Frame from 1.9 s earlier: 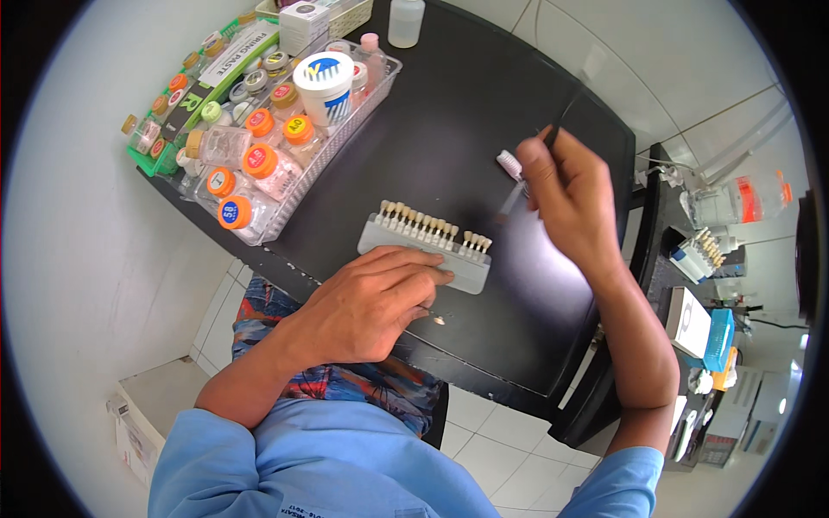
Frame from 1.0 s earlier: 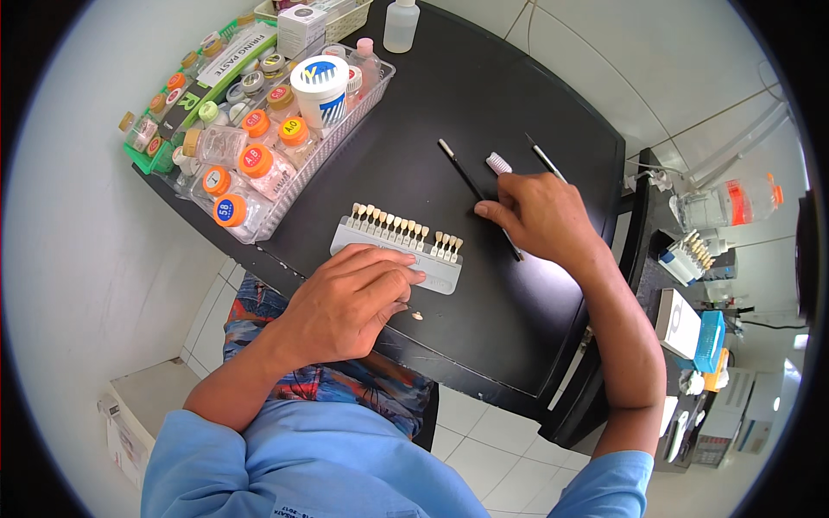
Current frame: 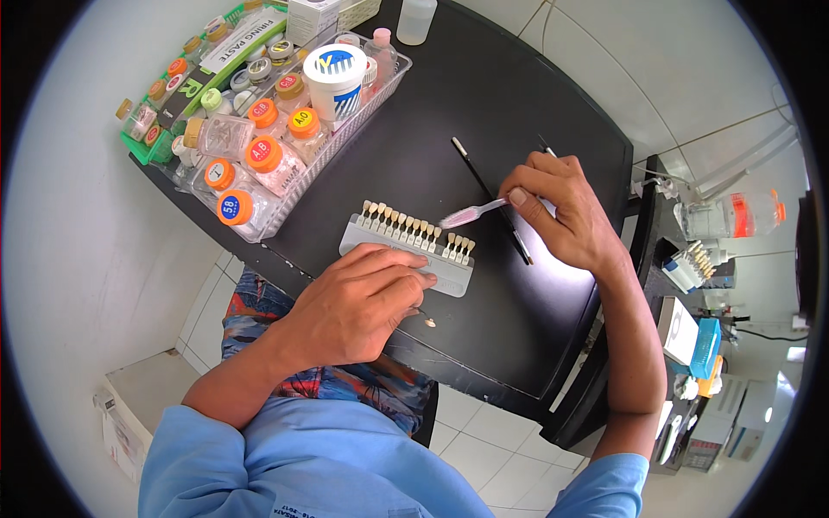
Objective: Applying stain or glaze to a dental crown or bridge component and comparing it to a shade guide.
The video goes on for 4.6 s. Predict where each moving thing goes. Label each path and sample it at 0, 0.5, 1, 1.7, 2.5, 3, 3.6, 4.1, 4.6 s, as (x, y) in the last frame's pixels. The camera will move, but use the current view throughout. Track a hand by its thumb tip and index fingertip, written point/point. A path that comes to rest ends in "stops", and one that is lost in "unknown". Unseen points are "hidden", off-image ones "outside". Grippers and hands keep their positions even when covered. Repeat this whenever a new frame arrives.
black-handled paintbrush: (491, 198) (491, 198) (491, 198) (491, 198) (491, 198) (491, 198) (491, 198) (510, 163) (490, 264)
red toothbrush: (505, 202) (485, 224) (481, 221) (520, 208) (529, 188) (517, 162) stops
grey shade guide holder: (408, 250) (408, 249) (408, 249) (405, 242) (405, 241) (437, 253) stops
tooth shade tab: (425, 317) (426, 317) (426, 317) (426, 306) (425, 308) (417, 298) (416, 210) (424, 215) (448, 243)
left hand: (410, 307)/(416, 299) (411, 305)/(418, 295) (409, 306)/(418, 297) (408, 296)/(408, 295) (406, 297)/(406, 298) (410, 291)/(407, 288) (414, 236)/(408, 227) (417, 243)/(413, 230) (428, 260)/(434, 253)
right hand: (514, 193)/(517, 198) (482, 213)/(503, 212) (483, 211)/(509, 207) (523, 193)/(539, 199) (529, 181)/(543, 186) (539, 176)/(524, 158) (502, 190)/(505, 175) (520, 195)/(510, 165) (485, 245)/(461, 229)

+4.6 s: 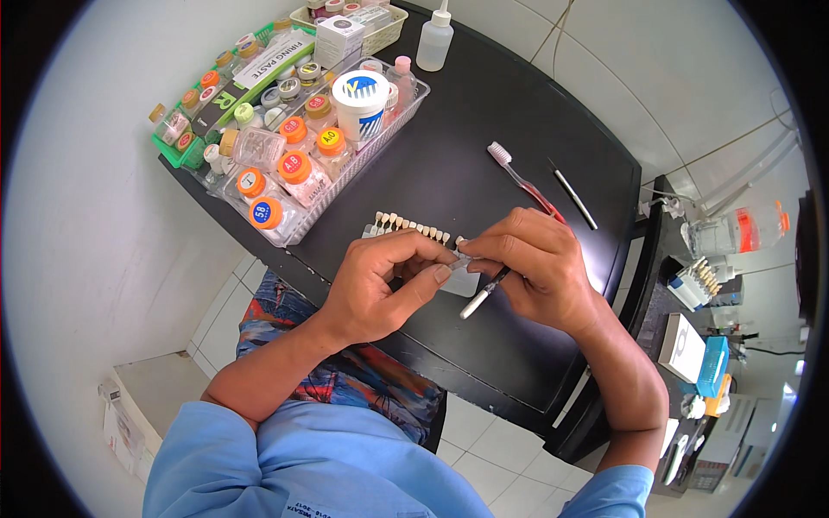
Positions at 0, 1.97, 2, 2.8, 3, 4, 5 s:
black-handled paintbrush: (499, 278) (523, 279) (525, 279) (552, 257) (550, 255) (553, 264) (554, 208)
tooth shade tab: (460, 258) (438, 227) (439, 227) (442, 230) (444, 231) (444, 239) (452, 235)
left hand: (440, 273)/(446, 267) (428, 251)/(434, 229) (429, 251)/(435, 230) (427, 255)/(436, 233) (426, 257)/(439, 238) (429, 259)/(438, 238) (432, 260)/(438, 232)
right hand: (495, 260)/(472, 244) (487, 268)/(487, 248) (491, 260)/(493, 240) (527, 236)/(526, 221) (522, 240)/(515, 230) (525, 233)/(524, 223) (532, 208)/(520, 195)

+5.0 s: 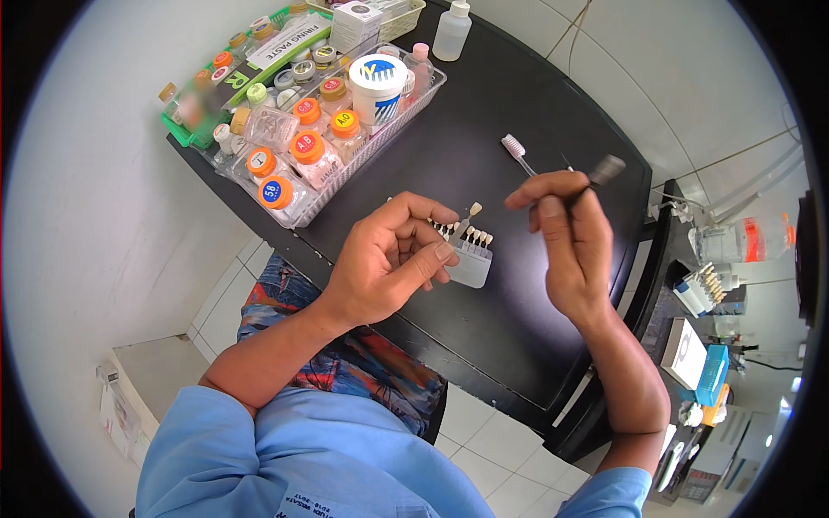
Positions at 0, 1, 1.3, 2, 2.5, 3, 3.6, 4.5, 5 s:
black-handled paintbrush: (578, 194) (527, 202) (514, 208) (500, 211) (494, 212) (494, 212) (496, 210) (487, 228) (488, 227)
grey shade guide holder: (464, 256) (464, 256) (438, 250) (437, 253) (436, 254) (436, 255) (437, 250) (441, 263) (443, 263)
tooth shade tab: (464, 224) (476, 223) (469, 232) (464, 240) (463, 241) (463, 242) (465, 242) (457, 256) (458, 256)
left hand: (443, 248)/(450, 221) (432, 274)/(417, 183) (437, 272)/(426, 181) (432, 277)/(429, 187) (432, 278)/(430, 189) (433, 278)/(429, 191) (428, 278)/(421, 193) (426, 301)/(432, 263) (426, 300)/(431, 264)
right hand: (546, 201)/(534, 187) (494, 209)/(501, 201) (484, 216)/(489, 210) (478, 224)/(479, 212) (477, 227)/(478, 215) (479, 226)/(480, 215) (477, 227)/(482, 218) (473, 244)/(475, 233) (475, 243)/(476, 232)

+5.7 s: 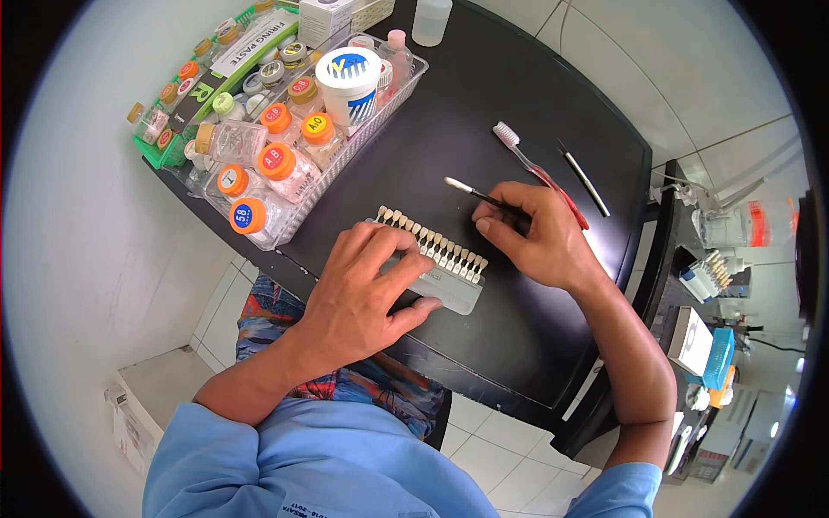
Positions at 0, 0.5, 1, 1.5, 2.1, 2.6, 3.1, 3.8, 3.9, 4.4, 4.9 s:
black-handled paintbrush: (503, 206) (479, 229) (478, 227) (509, 201) (511, 227) (568, 205) (536, 270) (532, 282) (529, 300) (535, 296) (535, 277)
grey shade guide holder: (438, 268) (440, 270) (440, 270) (438, 264) (419, 246) stops
tooth shade tab: (461, 262) (457, 263) (457, 263) (473, 224) (463, 265) (429, 258) (413, 243) stops
left hand: (425, 304)/(429, 268) (428, 305)/(434, 267) (425, 303)/(433, 268) (425, 301)/(433, 266) (447, 287)/(455, 257) (422, 285)/(429, 257) (406, 267)/(414, 231) (410, 271)/(418, 234) (408, 273)/(416, 236) (407, 276)/(423, 238) (406, 275)/(426, 230)
right hand: (485, 228)/(487, 220) (471, 260)/(475, 247) (472, 254)/(478, 243) (494, 212)/(504, 214) (477, 249)/(484, 245) (531, 202)/(499, 207) (494, 269)/(487, 246) (486, 270)/(479, 253) (481, 290)/(470, 272) (487, 276)/(480, 258) (492, 260)/(491, 242)

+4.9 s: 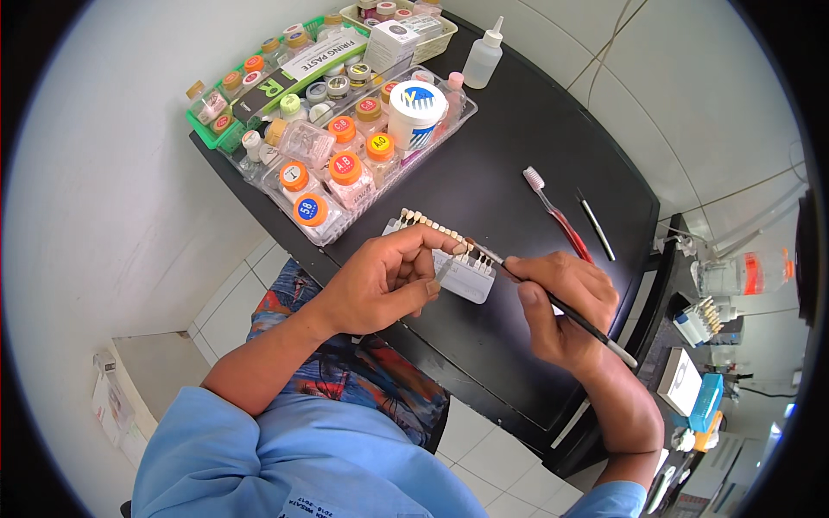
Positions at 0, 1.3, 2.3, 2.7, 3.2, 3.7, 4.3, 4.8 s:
black-handled paintbrush: (551, 299) (582, 295) (557, 282) (580, 277) (570, 286) (574, 279) (569, 276) (566, 297)
tooth shade tab: (447, 263) (446, 268) (462, 289) (460, 276) (459, 280) (455, 286) stops
left hand: (434, 290)/(457, 252) (429, 292)/(453, 261) (448, 310)/(460, 289) (446, 301)/(461, 276) (444, 304)/(464, 280) (440, 302)/(465, 279) (439, 306)/(463, 284) (440, 307)/(464, 286)
right hand: (515, 282)/(517, 266) (541, 265)/(540, 258) (531, 270)/(513, 244) (539, 289)/(533, 272) (502, 293)/(518, 274) (516, 275)/(527, 265) (501, 284)/(511, 272) (498, 292)/(506, 284)

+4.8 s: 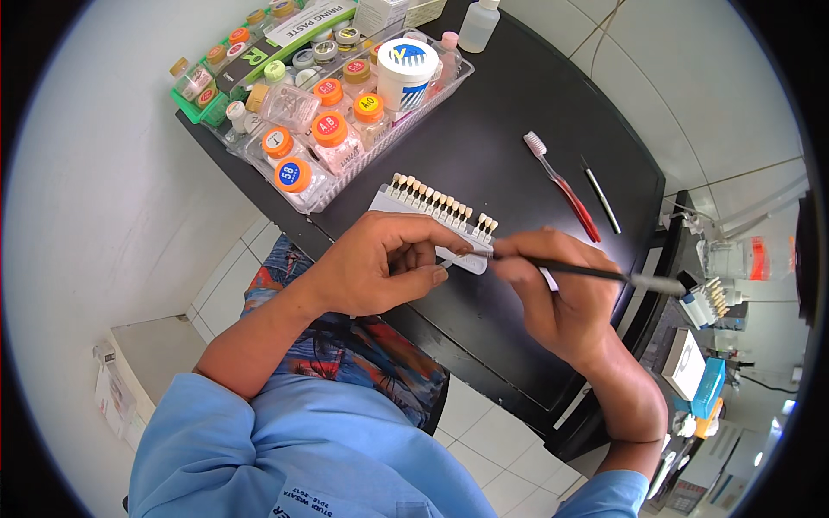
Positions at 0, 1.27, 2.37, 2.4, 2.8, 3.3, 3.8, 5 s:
black-handled paintbrush: (573, 268) (575, 266) (562, 292) (567, 283) (575, 263) (581, 257) (576, 271) (578, 269)
left hand: (437, 279)/(463, 256) (440, 272)/(465, 250) (437, 262)/(462, 245) (437, 263)/(461, 246) (442, 265)/(467, 248) (442, 267)/(469, 245) (439, 271)/(465, 251) (437, 274)/(463, 255)
right hand: (499, 261)/(507, 253) (505, 251)/(519, 237) (492, 280)/(512, 256) (490, 283)/(508, 260) (503, 262)/(516, 245) (512, 246)/(526, 234) (506, 258)/(520, 246) (505, 255)/(514, 248)

